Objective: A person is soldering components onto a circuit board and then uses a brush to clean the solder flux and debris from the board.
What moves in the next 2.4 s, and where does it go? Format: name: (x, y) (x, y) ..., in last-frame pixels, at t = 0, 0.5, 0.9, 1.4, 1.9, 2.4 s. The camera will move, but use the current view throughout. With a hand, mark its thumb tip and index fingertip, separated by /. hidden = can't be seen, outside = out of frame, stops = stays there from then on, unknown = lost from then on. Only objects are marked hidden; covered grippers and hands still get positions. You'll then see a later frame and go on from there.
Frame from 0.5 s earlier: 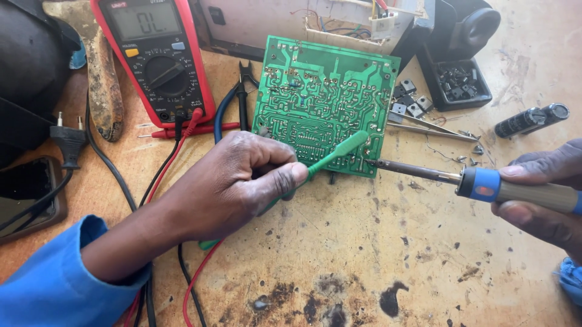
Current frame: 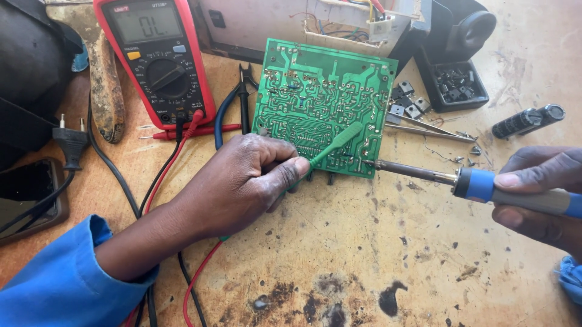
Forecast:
green toothbrush: (318, 158) (323, 158) (323, 159) (323, 159) (323, 160) (340, 168)
soldering iron with blue and gray handle: (476, 184) (491, 185) (498, 186) (492, 172) (493, 173) (488, 171)
left hand: (309, 163)/(270, 187) (310, 164)/(269, 184) (308, 166)/(267, 184) (310, 167)/(270, 187) (310, 167)/(271, 188) (327, 175)/(278, 205)
right hand: (500, 182)/(503, 199) (523, 199)/(516, 187) (530, 199)/(511, 172) (531, 173)/(511, 153) (534, 177)/(513, 154) (527, 170)/(508, 156)

